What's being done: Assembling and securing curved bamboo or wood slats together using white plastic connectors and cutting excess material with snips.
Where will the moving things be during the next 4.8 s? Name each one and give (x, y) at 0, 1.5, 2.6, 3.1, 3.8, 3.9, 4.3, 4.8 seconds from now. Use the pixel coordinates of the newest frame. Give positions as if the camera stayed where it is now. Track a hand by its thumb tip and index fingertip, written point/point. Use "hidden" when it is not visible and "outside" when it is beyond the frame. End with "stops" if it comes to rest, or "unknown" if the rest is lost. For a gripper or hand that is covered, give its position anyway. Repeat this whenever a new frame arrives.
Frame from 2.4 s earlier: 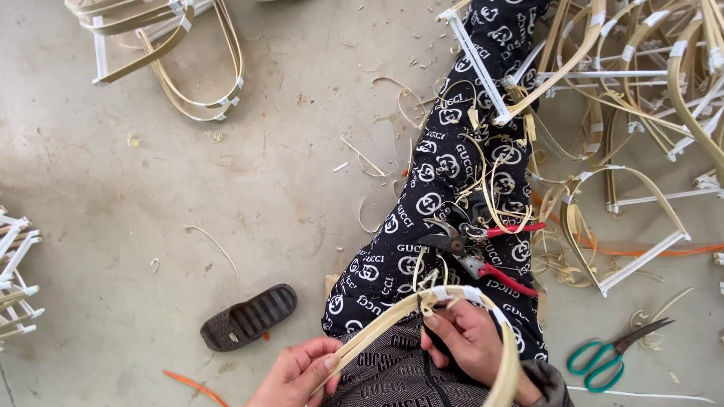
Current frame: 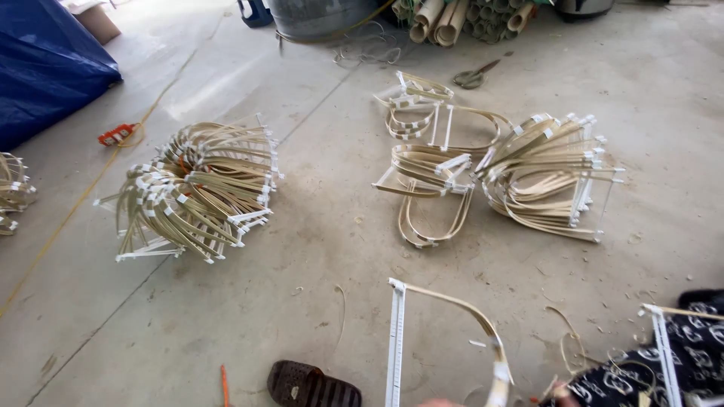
curved bamboo frame with white crossbar: hidden (486, 381) outside (493, 390) outside outside outside outside

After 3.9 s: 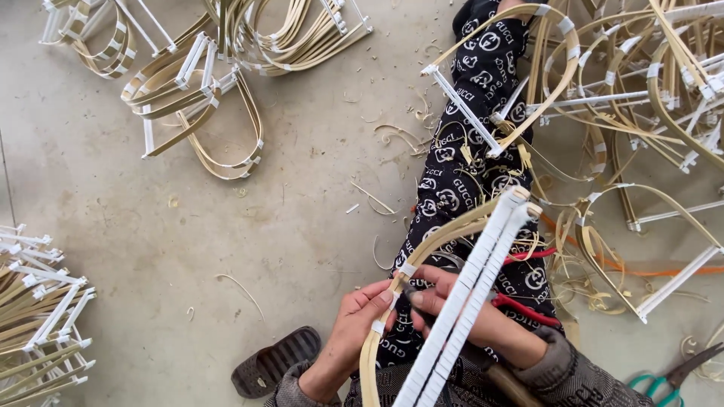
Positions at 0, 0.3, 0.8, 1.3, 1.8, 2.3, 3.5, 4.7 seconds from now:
curved bamboo frame with white crossbar: (441, 294) (425, 289) (433, 291) (431, 295) (414, 278) (396, 254) hidden hidden
curved bamboo frame with white crossbar: (221, 128) (221, 128) (221, 128) (221, 128) (221, 128) (221, 128) (193, 140) (407, 257)
knife with wooden handle: (475, 354) (476, 352) (468, 360) (475, 356) (475, 360) (458, 346) hidden (459, 345)
left hand: (389, 293)/(405, 284) (387, 291)/(406, 282) (383, 290)/(398, 281) (388, 294)/(404, 287) (387, 289)/(407, 287) (372, 282)/(387, 277) (247, 177)/(234, 168) (331, 334)/(373, 305)
right hand: (411, 298)/(397, 281) (417, 298)/(406, 289) (407, 297)/(395, 278) (413, 297)/(400, 283) (414, 297)/(405, 297) (414, 317)/(400, 282) (551, 208)/(537, 188) (445, 242)/(431, 235)

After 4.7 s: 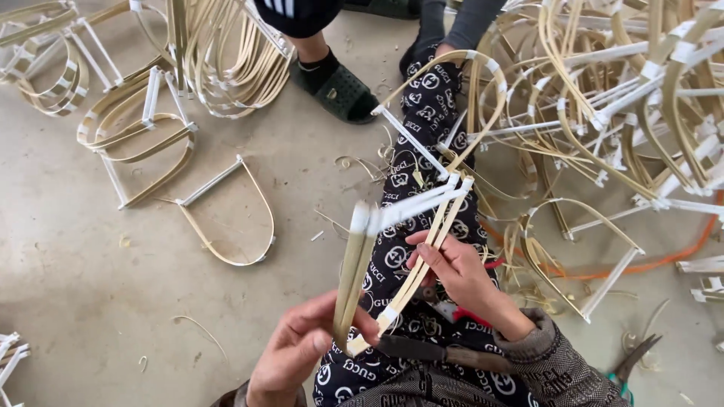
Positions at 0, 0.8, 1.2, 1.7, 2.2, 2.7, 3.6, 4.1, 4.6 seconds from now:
curved bamboo frame with white crossbar: (396, 260) (355, 339) (444, 349) (500, 295) (500, 345) (502, 354) hidden hidden hidden
curved bamboo frame with white crossbar: (232, 215) (232, 215) (232, 215) (232, 215) (232, 215) (232, 215) (226, 219) (380, 216) (396, 264)
red-handled pruning shears: (458, 303) (442, 298) (510, 289) (483, 254) (491, 278) (455, 294) (436, 312) stops
left hand: (329, 342)/(365, 312) (355, 257)/(361, 226) (402, 284)/(417, 270) (340, 311)/(347, 267) (422, 287)/(438, 277) (414, 287)/(429, 272) (276, 242)/(262, 232) (334, 318)/(341, 309) (357, 281)/(352, 232)
right hand: (424, 249)/(410, 244) (450, 307)/(441, 261) (482, 276)/(483, 242) (448, 278)/(442, 251) (469, 291)/(477, 247) (462, 303)/(466, 256) unknown

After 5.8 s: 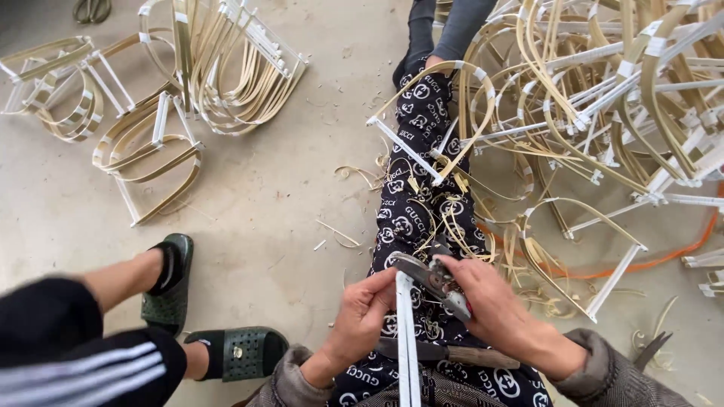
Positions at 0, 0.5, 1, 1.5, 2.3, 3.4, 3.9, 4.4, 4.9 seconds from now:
curved bamboo frame with white crossbar: (407, 339) (428, 330) (407, 342) (404, 344) (395, 341) hidden hidden hidden hidden
red-handled pruning shears: (439, 286) (460, 254) (510, 280) (454, 305) (429, 307) (437, 283) (439, 286) (441, 290) (443, 294)
left hand: (389, 282)/(402, 267) (361, 330)/(391, 303) (409, 296)/(426, 284) (399, 302)/(414, 285) (388, 294)/(404, 288) (302, 235)/(303, 219) (308, 231)/(312, 215) (309, 251)/(314, 234) (317, 259)/(324, 243)
right hand: (458, 280)/(446, 252) (433, 277)/(425, 251) (485, 294)/(497, 248) (468, 324)/(456, 262) (427, 335)/(426, 288) (472, 296)/(462, 273) unknown

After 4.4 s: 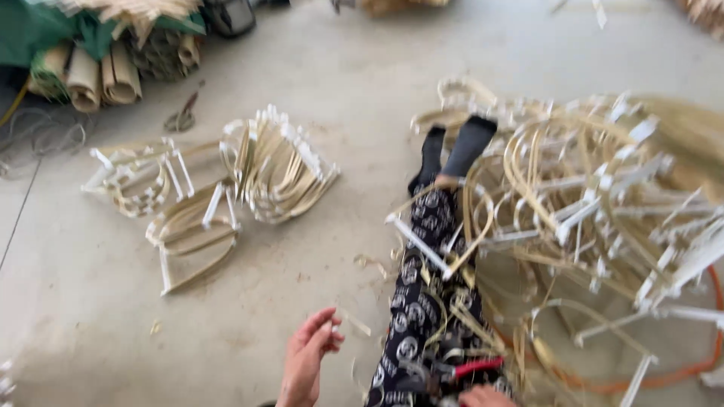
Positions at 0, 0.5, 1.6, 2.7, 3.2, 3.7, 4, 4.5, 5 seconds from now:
knife with wooden handle: outside outside hidden (220, 214) (252, 202) (275, 342) (453, 372) outside outside
red-handled pruning shears: (451, 390) (453, 394) (464, 301) (462, 319) (462, 319) (462, 319) (462, 319) (462, 319) (495, 336)
bunch of nested bamboo frames: (277, 167) (277, 167) (277, 167) (277, 167) (283, 162) (334, 264) stops
curved bamboo frame with white crossbar: hidden hidden hidden hidden hidden (293, 343) (293, 343) (263, 352) (304, 406)
left hand: (324, 330)/(330, 314) (332, 338)/(340, 322) outside (241, 230)/(239, 230) (246, 204)/(259, 196) (253, 370)/(269, 321) (367, 383)/(365, 357) (248, 338)/(246, 318) (279, 345)/(279, 318)

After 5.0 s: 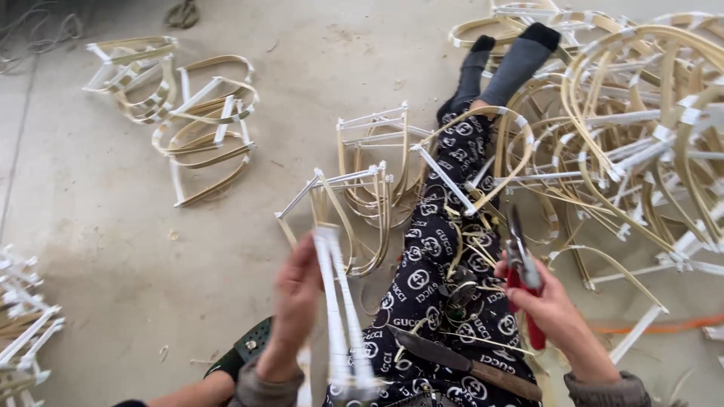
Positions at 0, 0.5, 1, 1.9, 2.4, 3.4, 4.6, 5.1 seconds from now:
red-handled pruning shears: (521, 277) (476, 326) (515, 297) (540, 320) (483, 298) stops
curved bamboo frame with white crossbar: (337, 317) (448, 364) (455, 325) (454, 360) (425, 275) (441, 347) (396, 333) (418, 346)
green-handled scissors: outside outside outside outside outside outside (545, 400) (518, 398)
left hand: (319, 260)/(318, 233) (448, 315)/(463, 306) (400, 325)/(425, 287) (458, 316)/(474, 305) (380, 248)/(374, 211) (429, 269)/(436, 255) (442, 278)/(468, 269) (452, 284)/(479, 275)
right hand: (508, 294)/(505, 254) (487, 345)/(500, 297) (503, 308)/(502, 279) (511, 333)/(517, 284) (486, 303)/(480, 265) outside outside outside

